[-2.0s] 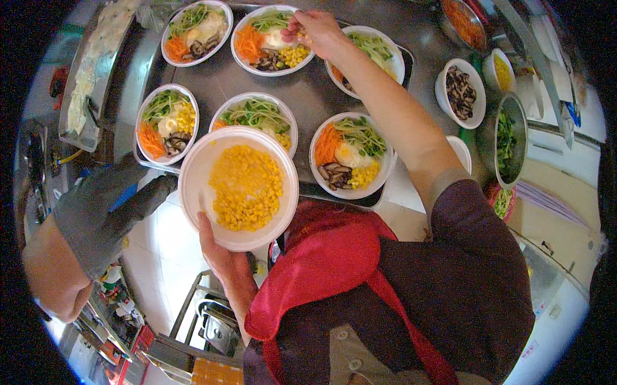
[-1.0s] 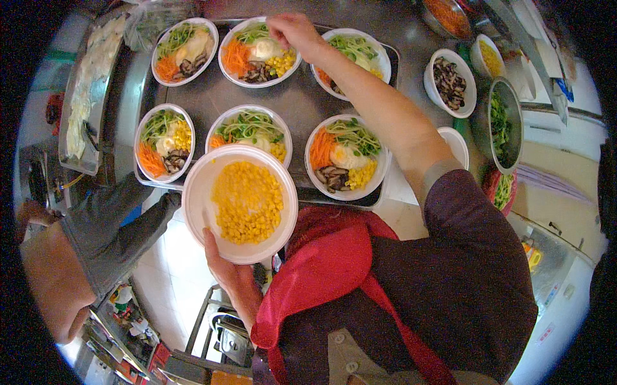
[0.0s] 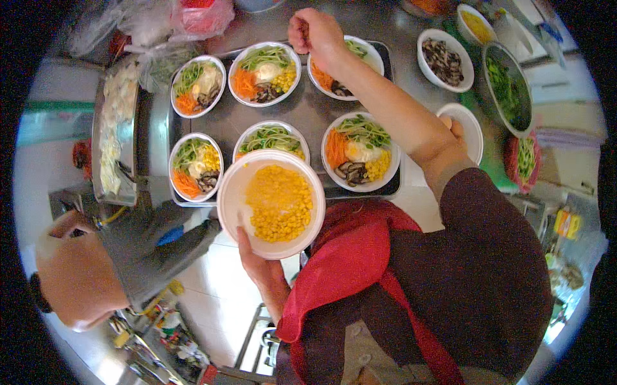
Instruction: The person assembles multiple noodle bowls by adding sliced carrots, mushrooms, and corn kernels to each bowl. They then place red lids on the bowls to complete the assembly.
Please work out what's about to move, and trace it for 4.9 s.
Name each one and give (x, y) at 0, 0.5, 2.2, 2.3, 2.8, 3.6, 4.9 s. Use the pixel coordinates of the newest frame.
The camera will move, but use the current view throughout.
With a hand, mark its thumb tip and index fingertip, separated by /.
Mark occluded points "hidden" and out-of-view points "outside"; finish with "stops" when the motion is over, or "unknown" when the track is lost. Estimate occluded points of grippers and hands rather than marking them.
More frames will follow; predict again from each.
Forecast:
white bowl of corn kernels: (271, 204) (335, 185) (344, 129) (342, 104) (291, 9) (299, 11) (299, 11)
left hand: (240, 228)/(248, 212) (292, 196)/(301, 181) (285, 125)/(298, 118) (283, 109)/(293, 103) (261, 10)/(257, 17) (301, 133)/(299, 131) (191, 9)/outside
right hand: (292, 23)/(297, 37) (347, 207)/(347, 201) (403, 122)/(394, 104) (449, 123)/(448, 100) (487, 189)/(480, 189) (445, 178)/(433, 164) (410, 241)/(411, 233)

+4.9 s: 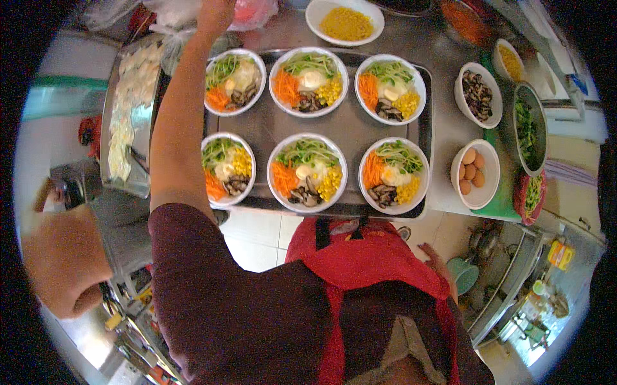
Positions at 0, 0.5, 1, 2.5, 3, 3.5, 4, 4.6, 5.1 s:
clear plastic bag: (253, 13) (237, 7) (232, 7) outside (243, 17) (243, 17) (243, 17) (248, 11) (245, 45)
stack of red lids: (247, 9) (247, 9) (247, 9) outside (222, 6) (208, 11) (322, 108) (437, 205) (453, 239)
left hand: (223, 1)/outside (225, 28)/(224, 26) (210, 10)/(205, 13) outside (194, 8)/(203, 3) (178, 13)/(186, 8) (277, 83)/(294, 52) (234, 30)/(236, 25) (205, 14)/(211, 7)
right hand: (422, 258)/(423, 250) (404, 267)/(404, 261) (405, 271)/(406, 265) (415, 257)/(416, 254) (426, 244)/(425, 240) (437, 243)/(434, 236) (422, 142)/(404, 118) (474, 191)/(463, 172) (477, 221)/(470, 202)

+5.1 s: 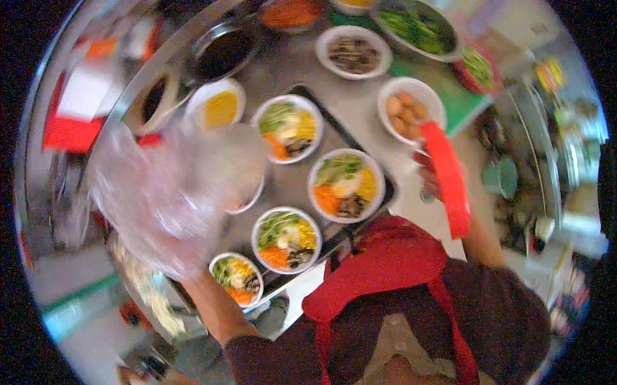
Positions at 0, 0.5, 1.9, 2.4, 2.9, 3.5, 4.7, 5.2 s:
clear plastic bag: (174, 193) (483, 183) (428, 216) (428, 205) (521, 139) (533, 92) (432, 28) (390, 55)
stack of red lids: (445, 179) (477, 190) (488, 182) (495, 187) (540, 164) (543, 135) (514, 58) (502, 53)
left hand: (133, 196)/(133, 186) (463, 170)/(458, 146) (437, 225)/(433, 222) (437, 204)/(432, 204) (521, 152)/(519, 143) (533, 102)/(529, 92) (433, 29)/(425, 27) (395, 64)/(389, 61)
right hand: (440, 154)/(422, 145) (467, 163)/(448, 159) (503, 172)/(494, 163) (510, 183)/(503, 174) (549, 160)/(543, 151) (544, 123)/(537, 117) (509, 47)/(502, 50) (496, 49)/(492, 53)

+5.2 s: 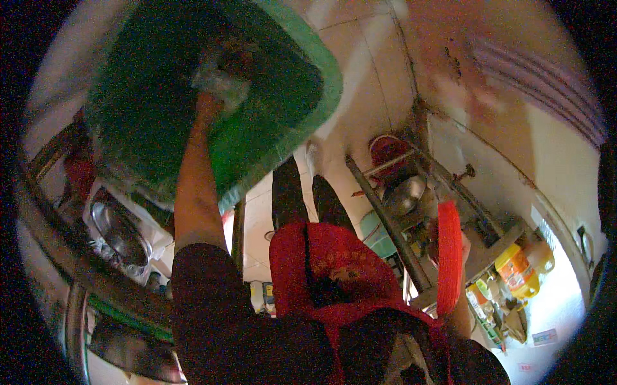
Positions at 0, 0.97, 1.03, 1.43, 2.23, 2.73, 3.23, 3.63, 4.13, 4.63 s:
clear plastic bag: (222, 82) (226, 86) (218, 90) (210, 94) (207, 85) (213, 93) (213, 93) (213, 93) hidden hidden
stack of red lids: (448, 258) (426, 223) (426, 233) (429, 234) (425, 246) (445, 253) (392, 353) outside outside (224, 376)
left hand: (222, 108)/(215, 97) (220, 95)/(214, 86) (217, 94)/(213, 85) (193, 86)/(188, 77) (203, 103)/(199, 99) (261, 98)/(248, 93) (379, 376)/(378, 354) outside outside outside
right hand: (457, 228)/(440, 218) (441, 200)/(416, 191) (442, 207)/(416, 198) (444, 207)/(425, 199) (445, 217)/(426, 210) (479, 237)/(462, 219) (448, 342)/(427, 315) outside outside (210, 376)/(201, 370)

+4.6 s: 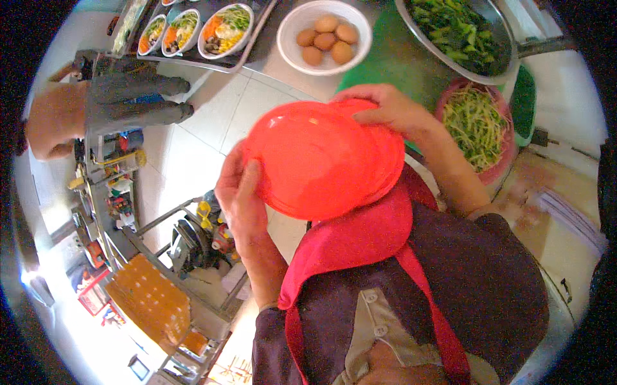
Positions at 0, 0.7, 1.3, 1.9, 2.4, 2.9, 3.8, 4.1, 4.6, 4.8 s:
stack of red lids: (364, 152) (287, 82) (281, 136) (209, 113) (223, 103) (226, 102) (251, 103) (239, 100) stops
red plastic lid: (308, 160) (218, 93) (170, 60) (207, 118) (225, 104) (227, 103) (221, 93) stops
right hand: (355, 122)/(337, 103) (281, 73)/(229, 56) (282, 117)/(264, 94) (193, 114)/(203, 103) (222, 85)/(215, 74) (224, 81)/(227, 73) (234, 62)/(248, 70) (227, 77)/(238, 77) (227, 76)/(240, 75) (233, 78)/(247, 77)

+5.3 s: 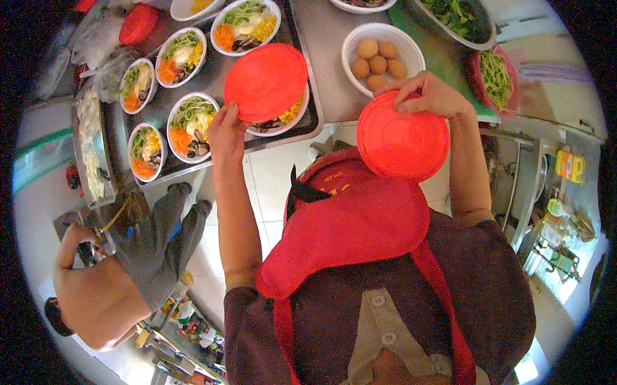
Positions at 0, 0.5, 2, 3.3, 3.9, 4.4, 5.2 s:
stack of red lids: (403, 137) (397, 111) (390, 97) (400, 66) (381, 60) (327, 59) (382, 84)
red plastic lid: (266, 83) (269, 99) stops
red plastic lid: hidden hidden (239, 29) (350, 29) (329, 23) (261, 15) (228, 23)
left hand: (231, 105)/(236, 101) (245, 118)/(236, 122) (206, 37)/(202, 37) outside (230, 12)/(225, 14) (216, 32)/(214, 30) (201, 34)/(196, 30)
right hand: (405, 112)/(402, 110) (395, 86)/(392, 84) (394, 67)/(380, 53) (407, 36)/(382, 31) (386, 28)/(364, 22) (328, 28)/(309, 19) (390, 55)/(374, 46)

